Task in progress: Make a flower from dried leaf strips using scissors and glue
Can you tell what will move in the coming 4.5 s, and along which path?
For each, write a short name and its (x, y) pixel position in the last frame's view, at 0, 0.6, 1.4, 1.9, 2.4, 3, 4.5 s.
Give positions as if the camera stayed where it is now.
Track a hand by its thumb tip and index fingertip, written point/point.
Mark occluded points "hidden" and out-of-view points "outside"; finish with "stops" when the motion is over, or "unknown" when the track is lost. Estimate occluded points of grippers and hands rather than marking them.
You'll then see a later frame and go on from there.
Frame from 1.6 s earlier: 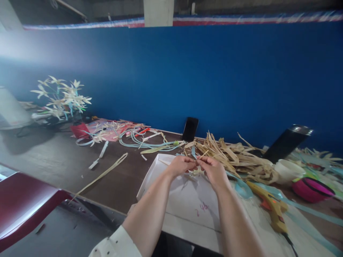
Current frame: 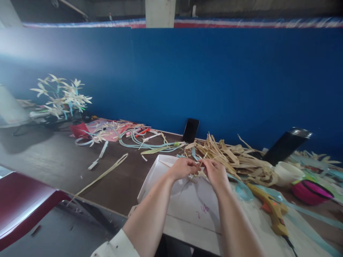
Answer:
thin dried leaf strip: (203, 159) (203, 158) (214, 150) (195, 158) (198, 158) (200, 159) (200, 161)
left hand: (196, 171)/(199, 172) (197, 161)/(196, 165) (185, 151)/(184, 155) (195, 155)/(193, 157) (197, 158)/(196, 160) (196, 162)/(195, 164) (198, 166)/(197, 168)
right hand: (204, 161)/(199, 161) (204, 159)/(200, 158) (214, 156)/(212, 153) (198, 158)/(196, 157) (201, 157)/(199, 159) (198, 160)/(198, 163) (201, 163)/(199, 164)

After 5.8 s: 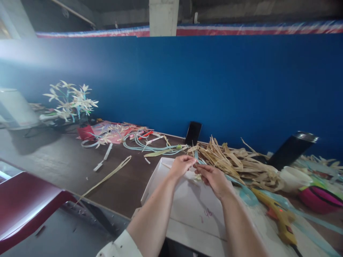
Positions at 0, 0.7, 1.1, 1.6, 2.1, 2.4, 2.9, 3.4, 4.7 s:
left hand: (196, 160)/(196, 162) (194, 156)/(193, 158) (196, 156)/(193, 160) (195, 155)/(194, 157) (195, 155)/(190, 160) (195, 156)/(188, 161) (192, 154)/(191, 156) (193, 155)/(186, 161) (193, 154)/(185, 161)
right hand: (197, 168)/(194, 168) (193, 172)/(193, 174) (193, 172)/(195, 173) (192, 172)/(192, 171) (191, 171)/(192, 172) (189, 172)/(192, 176) (193, 170)/(189, 170) (190, 173)/(191, 176) (188, 171)/(190, 175)

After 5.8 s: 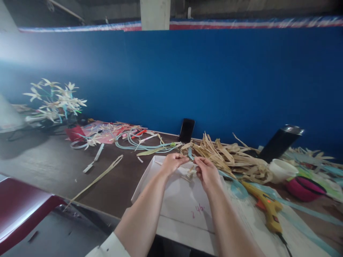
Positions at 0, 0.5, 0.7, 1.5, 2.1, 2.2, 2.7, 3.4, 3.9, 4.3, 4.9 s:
left hand: (189, 159)/(186, 160) (189, 157)/(187, 160) (189, 156)/(186, 160) (189, 156)/(189, 156) (189, 157)/(189, 155) (189, 157)/(190, 155) (190, 160)/(194, 160) (189, 159)/(191, 158) (189, 160)/(191, 161) stops

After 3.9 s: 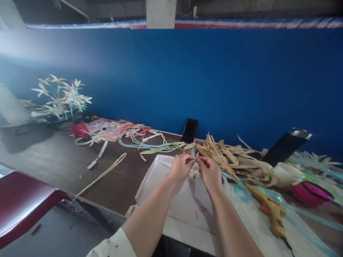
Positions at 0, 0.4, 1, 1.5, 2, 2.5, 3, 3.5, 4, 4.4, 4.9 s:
thin dried leaf strip: (196, 158) (196, 159) (196, 160) (192, 162) (192, 161) (193, 160) (198, 160) (201, 161) (204, 161) (201, 160) (201, 159)
left hand: (193, 160)/(195, 161) (194, 161)/(195, 161) (194, 162)/(195, 163) (191, 159)/(191, 162) (191, 158)/(192, 161) (191, 158)/(191, 161) (197, 157)/(195, 161) (196, 156)/(194, 161) (186, 150)/(182, 145) (201, 162)/(199, 156) (199, 162)/(199, 162)
right hand: (199, 159)/(198, 159) (198, 161)/(197, 160) (197, 161)/(197, 162) (194, 163)/(194, 164) (193, 161)/(195, 162) (194, 162)/(195, 162) (200, 157)/(202, 160) (209, 156)/(212, 158) (210, 155)/(211, 158) (205, 155)/(206, 158) (203, 156)/(204, 159)

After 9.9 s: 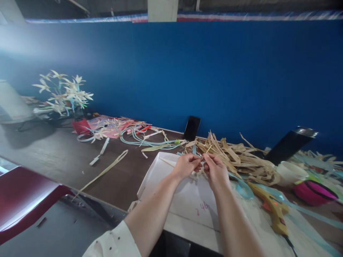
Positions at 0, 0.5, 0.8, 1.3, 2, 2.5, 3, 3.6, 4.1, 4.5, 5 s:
thin dried leaf strip: (205, 153) (205, 154) (205, 154) (204, 155) (202, 151) (204, 154) (205, 155) (203, 152) (200, 153) (194, 152) (191, 154)
left hand: (202, 160)/(201, 162) (201, 160)/(201, 164) (201, 160)/(201, 163) (202, 160)/(201, 163) (200, 155)/(201, 158) (202, 158)/(199, 164) (202, 160)/(200, 164) (199, 156)/(201, 160) (194, 153)/(194, 155) (193, 151)/(193, 151) (190, 149)/(189, 148)
right hand: (205, 154)/(205, 155) (205, 155)/(205, 155) (205, 155)/(206, 155) (205, 155)/(205, 156) (203, 156)/(201, 153) (204, 156)/(204, 156) (205, 156)/(205, 157) (205, 155)/(202, 153) (199, 158)/(198, 158) (200, 158)/(198, 154) (192, 159)/(190, 159)

